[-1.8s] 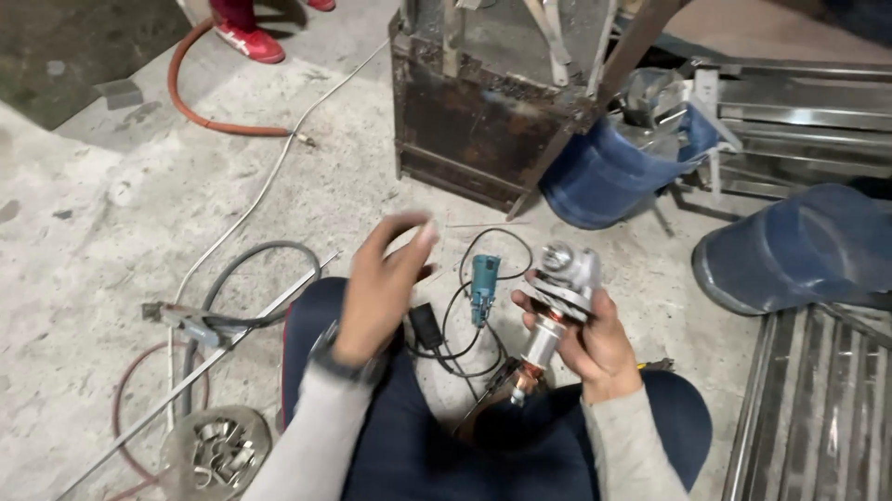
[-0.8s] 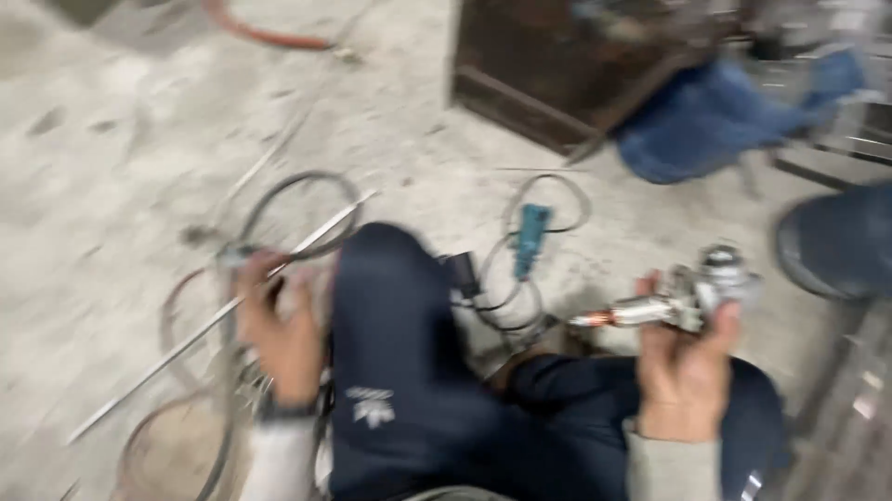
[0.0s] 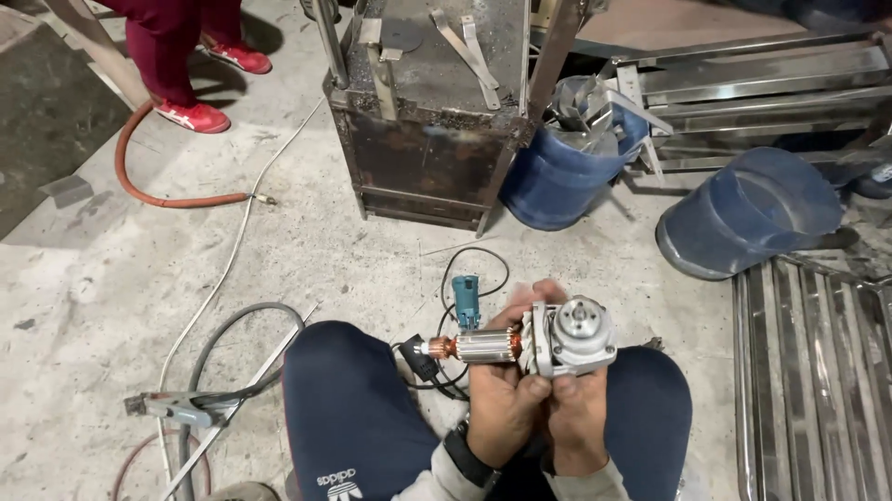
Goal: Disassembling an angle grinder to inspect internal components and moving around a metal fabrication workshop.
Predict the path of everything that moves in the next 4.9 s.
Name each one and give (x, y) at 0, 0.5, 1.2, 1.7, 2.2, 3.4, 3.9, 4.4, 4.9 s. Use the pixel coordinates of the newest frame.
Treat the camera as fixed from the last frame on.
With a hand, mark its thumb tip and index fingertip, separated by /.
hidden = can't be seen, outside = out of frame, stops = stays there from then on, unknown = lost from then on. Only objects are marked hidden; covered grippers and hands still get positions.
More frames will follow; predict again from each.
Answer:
grinder armature with silver gear head: (530, 342) (503, 346) (480, 327) (439, 324) (373, 296) (421, 268) (197, 281) hidden hidden
left hand: (542, 379)/(524, 306) (525, 389)/(488, 304) (506, 368)/(449, 291) (461, 342)/(442, 307) (378, 309)/(379, 285) (420, 259)/(424, 265) (159, 284)/(208, 305) unknown
right hand: (563, 370)/(580, 309) (533, 387)/(544, 314) (514, 357)/(500, 324) (480, 403)/(498, 341) (753, 403)/(756, 389) (492, 317)/(487, 314) (632, 313)/(605, 314) (480, 141)/(483, 152) (269, 153)/(296, 167)

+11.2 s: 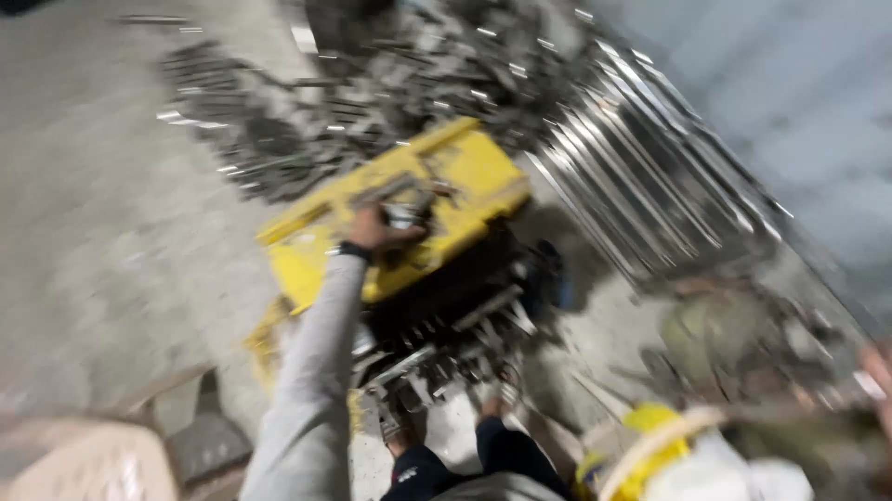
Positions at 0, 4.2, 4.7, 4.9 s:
long reddish-brown air hose: hidden (785, 331) (762, 337) (779, 332)
right hand: (868, 385)/(858, 349) (837, 364)/(833, 363) (837, 352)/(828, 360) (849, 355)/(836, 365)

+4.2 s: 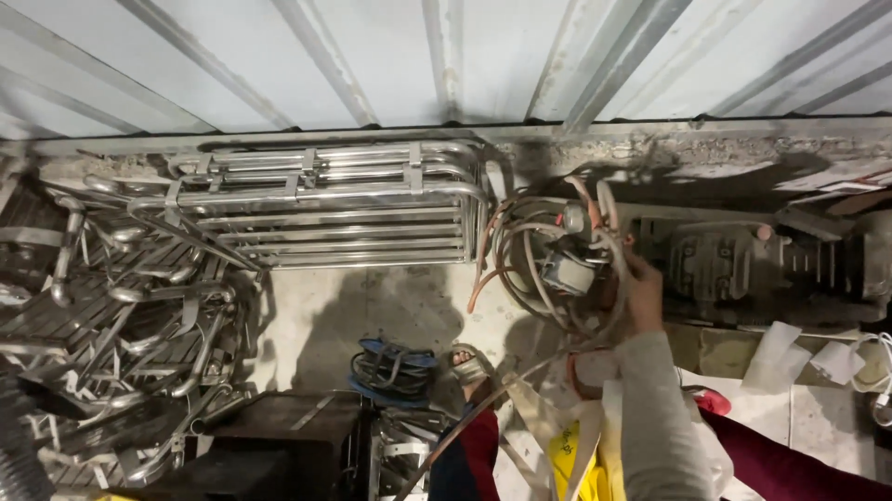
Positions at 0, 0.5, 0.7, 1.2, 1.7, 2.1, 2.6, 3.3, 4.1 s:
metal air blow gun: hidden hidden hidden (402, 305) (536, 173) (524, 168) (490, 276) (488, 234) (350, 344)
long reddish-brown air hose: (555, 264) (555, 260) (555, 259) (558, 269) (562, 280) (560, 269) (566, 290) (547, 266) (554, 278)
right hand: (611, 258)/(610, 250) (609, 217)/(614, 221) (613, 232)/(618, 236) (609, 262)/(607, 259) (600, 268)/(601, 260) (608, 293)/(607, 280) (606, 280)/(608, 258) (528, 221)/(538, 200) (655, 297)/(649, 278)

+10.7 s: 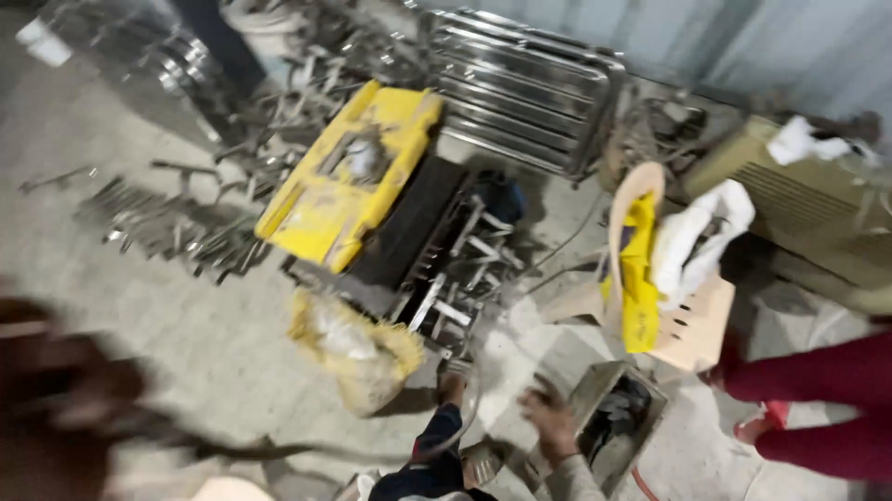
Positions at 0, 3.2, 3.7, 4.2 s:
grinder armature with silver gear head: (364, 156) (628, 498) outside outside
right hand: (532, 396)/(537, 375) outside outside outside

